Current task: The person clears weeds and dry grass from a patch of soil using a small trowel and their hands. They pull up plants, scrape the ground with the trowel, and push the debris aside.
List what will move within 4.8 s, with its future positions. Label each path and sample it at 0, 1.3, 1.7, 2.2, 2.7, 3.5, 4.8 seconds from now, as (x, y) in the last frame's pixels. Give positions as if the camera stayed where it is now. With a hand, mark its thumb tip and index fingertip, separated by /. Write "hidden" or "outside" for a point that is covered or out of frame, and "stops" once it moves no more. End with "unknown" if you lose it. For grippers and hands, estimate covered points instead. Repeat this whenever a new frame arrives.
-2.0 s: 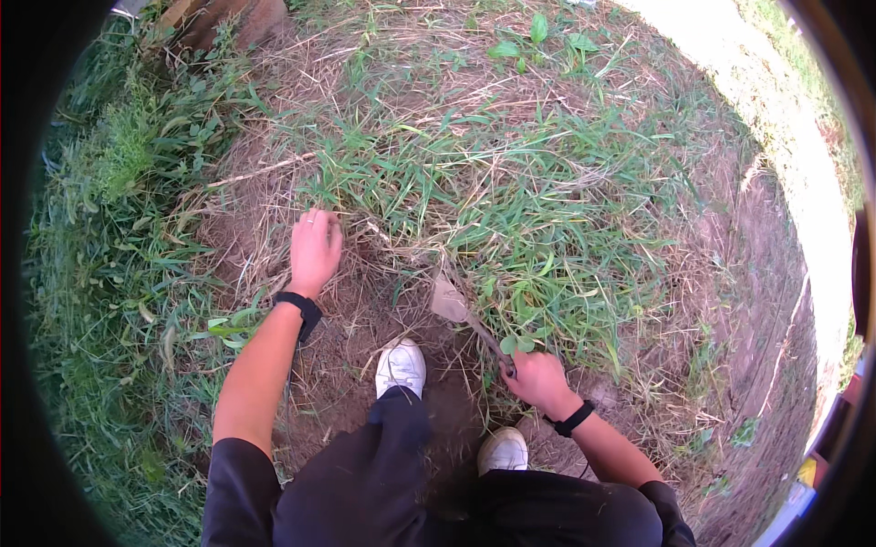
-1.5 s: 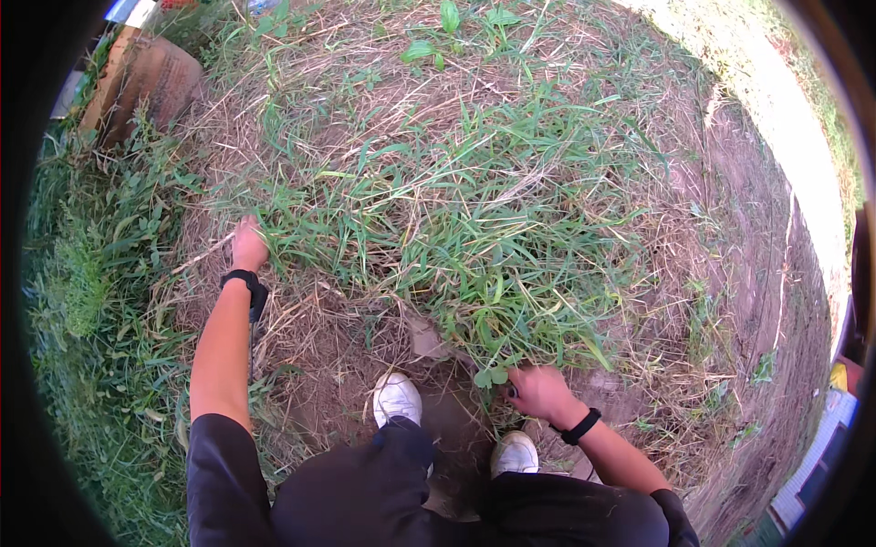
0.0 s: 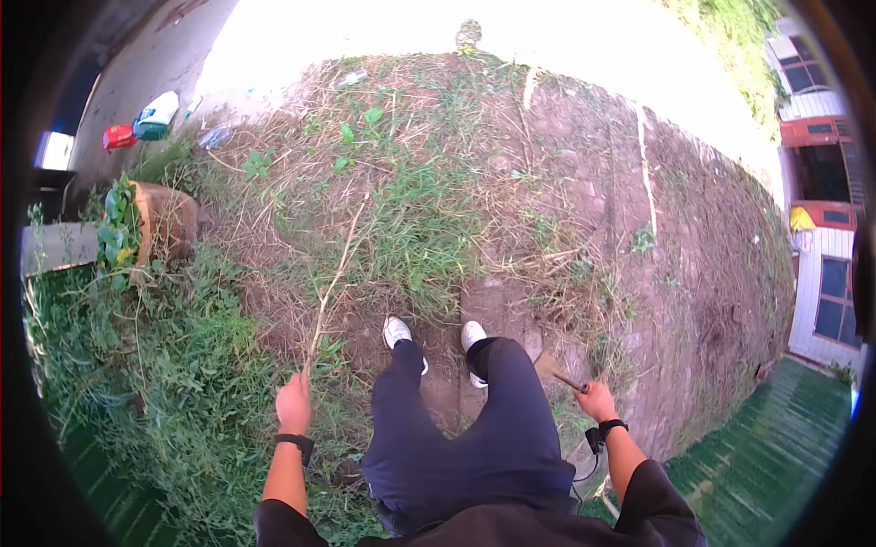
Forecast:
small metal trowel: (558, 375) (624, 521) outside outside outside outside outside
long dry stick: (333, 280) (631, 296) (631, 296) hidden hidden hidden hidden
left hand: (303, 376)/(297, 383) (634, 479)/(641, 470) (637, 505)/(640, 502) outside outside stops
right hand: (573, 393)/(581, 393) (619, 532)/(624, 525) outside outside outside outside outside

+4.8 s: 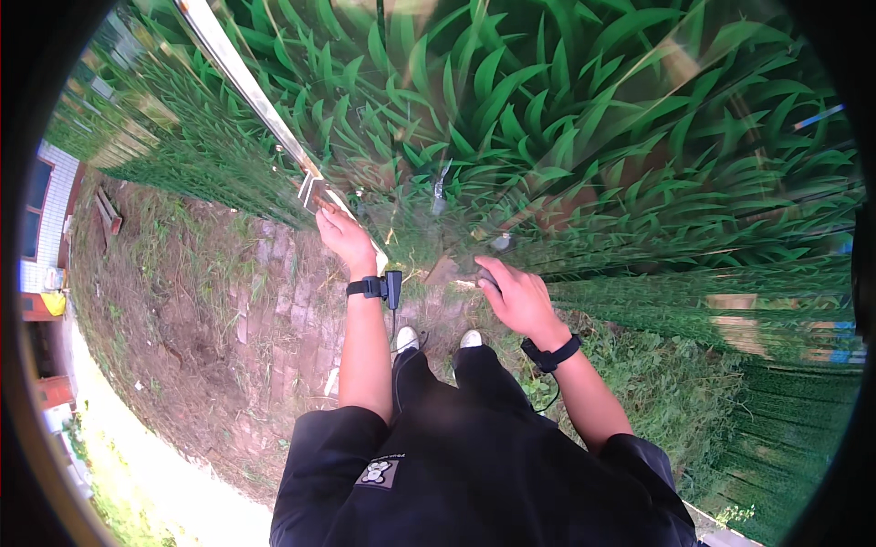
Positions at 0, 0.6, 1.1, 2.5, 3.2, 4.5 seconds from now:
small metal trowel: (458, 275) (460, 261) (453, 247) (458, 256) hidden hidden
rusty metal hook: (333, 209) (311, 230) (302, 223) (311, 220) (295, 211) (309, 277)
grass-printed gate panel: (527, 150) (527, 150) (527, 150) (531, 161) (524, 173) (524, 161)
left hand: (322, 208)/(333, 208) (305, 221)/(319, 226) (295, 219)/(307, 226) (294, 218)/(301, 223) (281, 213)/(271, 199) (290, 270)/(289, 271)
right hand: (479, 285)/(477, 261) (483, 268)/(486, 248) (476, 248)/(475, 226) (465, 248)/(468, 239) (462, 271)/(460, 251) (467, 295)/(462, 274)

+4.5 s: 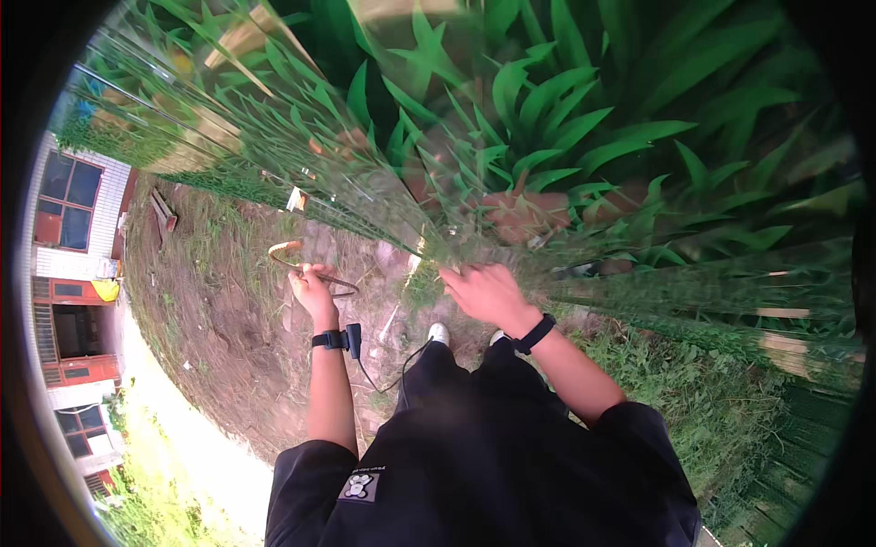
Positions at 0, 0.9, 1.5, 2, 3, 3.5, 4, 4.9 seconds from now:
small metal trowel: hidden hidden hidden (562, 369) (530, 475) (532, 455) (540, 442) (535, 442)
rusty metal hook: (307, 269) (302, 247) (349, 297) hidden hidden hidden hidden hidden
grass-printed gate panel: (527, 157) (535, 167) (568, 187) (629, 222) (629, 222) hidden hidden hidden
left hand: (304, 264)/(304, 265) (304, 245)/(306, 246) (342, 296)/(338, 299) (495, 335)/(496, 334) (575, 435)/(575, 435) (525, 418)/(527, 424) (558, 389)/(559, 390) (583, 429)/(582, 428)
right hand: (451, 291)/(447, 270) (465, 306)/(465, 293) (443, 316)/(444, 306) (550, 384)/(562, 375) (521, 486)/(517, 488) (521, 464)/(521, 464) (526, 456)/(529, 454) (522, 453)/(524, 452)

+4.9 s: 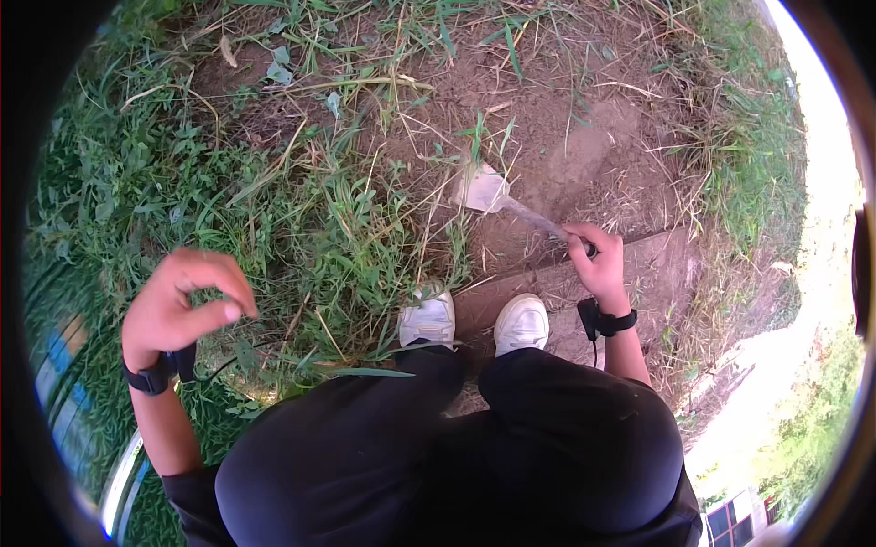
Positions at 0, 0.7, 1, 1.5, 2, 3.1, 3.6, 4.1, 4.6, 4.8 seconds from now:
small metal trowel: (517, 208) (509, 212) (515, 220) (502, 221) (502, 227) (420, 251) (401, 247) (366, 276) (571, 152) (567, 181)
clump of leafy weeds with roots: (349, 239) (349, 239) (349, 239) (359, 231) (265, 216) (259, 266) (235, 267) (131, 233) (181, 170) (223, 217)
left hand: (239, 315)/(246, 313) (366, 319)/(373, 313) (359, 274)/(365, 274) (391, 301)/(397, 279) (287, 285)/(289, 273) (303, 343)/(283, 343) (269, 344)/(255, 342) (153, 280)/(144, 271) (208, 201)/(194, 176) (324, 180)/(304, 149)
right hand: (571, 239)/(566, 229) (563, 244)/(559, 235) (562, 250)/(560, 240) (554, 252)/(551, 242) (559, 249)/(555, 240) (459, 256)/(467, 245) (440, 242)/(454, 231) (397, 270)/(408, 261) (595, 184)/(602, 186) (599, 224)/(603, 221)

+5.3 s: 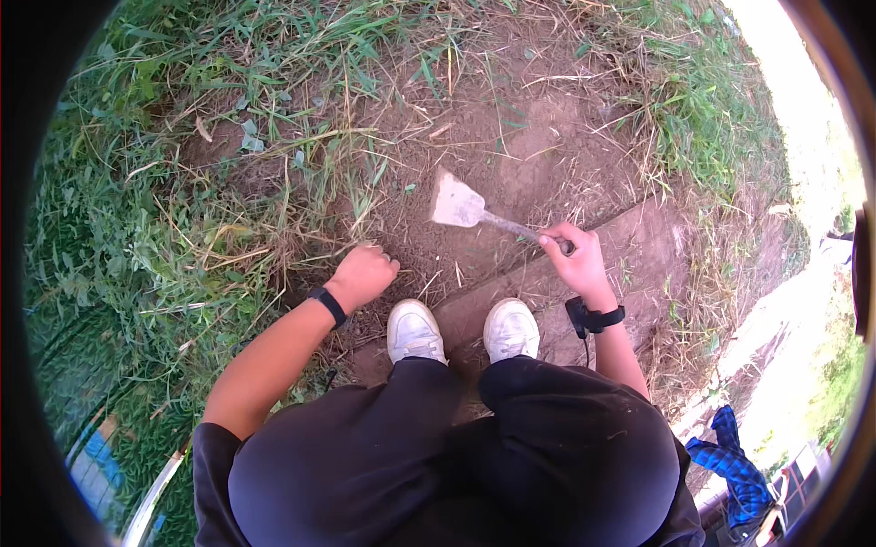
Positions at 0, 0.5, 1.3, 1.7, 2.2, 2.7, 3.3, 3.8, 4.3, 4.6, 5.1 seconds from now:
small metal trowel: (493, 220) (453, 265) (441, 256) (420, 210) (372, 230) (420, 224) (374, 248) (334, 250) (330, 239) (392, 203) (348, 207)
clump of leafy weeds with roots: (212, 246) (212, 246) (212, 246) (212, 246) (153, 242) (140, 237) (183, 267) (168, 215) (148, 196) (147, 201) (142, 203)
left hand: (388, 275)/(382, 273) (374, 281)/(365, 284) (319, 257)/(306, 237) (305, 257)/(296, 262) (229, 261)/(221, 263) (190, 230)/(184, 231) (276, 293)/(275, 267) (251, 258)/(249, 252) (208, 232)/(199, 223) (209, 246)/(200, 238) (209, 246)/(201, 240)
right hand: (539, 239)/(542, 239) (493, 274)/(500, 271) (485, 265)/(490, 263) (463, 223)/(472, 215) (411, 239)/(417, 231) (459, 237)/(466, 229) (417, 255)/(421, 243) (365, 256)/(376, 248) (352, 251)/(364, 245) (426, 216)/(433, 211) (389, 214)/(396, 211)

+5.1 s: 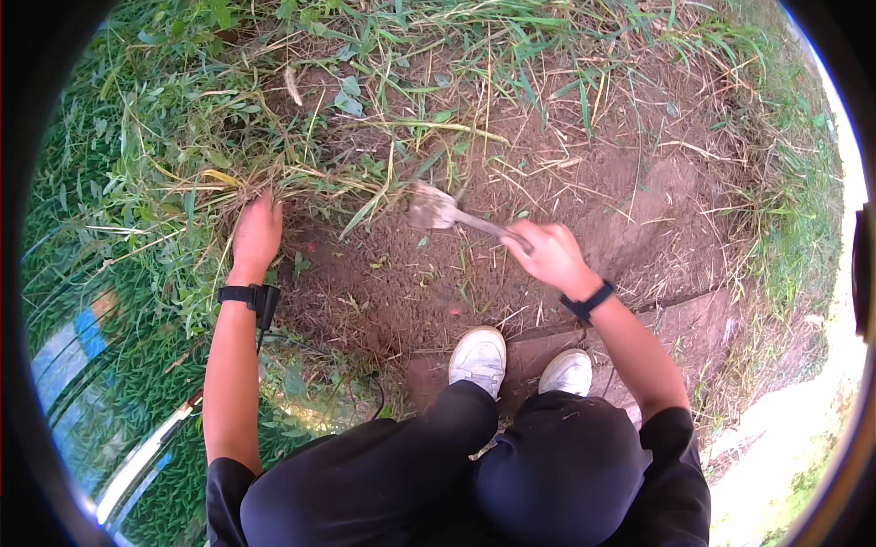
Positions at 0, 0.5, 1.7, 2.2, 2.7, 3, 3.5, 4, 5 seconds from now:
small metal trowel: (464, 219) (398, 174) (661, 315) stops
clump of leafy weeds with roots: (208, 178) (210, 178) (252, 206) (220, 198) (190, 231) (190, 254) (199, 216) (259, 231) (324, 238)
bunch of long grass stalks: hidden hidden (430, 124) (430, 124) (358, 106) (354, 124) (370, 80) (349, 80) (759, 153)
left hand: (279, 205)/(269, 194) (286, 204)/(276, 196) (364, 205)/(350, 203) (318, 204)/(303, 184) (282, 254)/(270, 233) (259, 270)/(249, 260) (268, 236)/(247, 230) (319, 239)/(267, 210) (476, 270)/(478, 251)
right hand: (504, 240)/(511, 237) (424, 193)/(435, 189) (562, 246)/(564, 228) (410, 248)/(409, 242) (369, 149)/(361, 143) (361, 186)/(375, 180) (376, 132)/(389, 129) (303, 121)/(320, 106) (792, 236)/(790, 219)

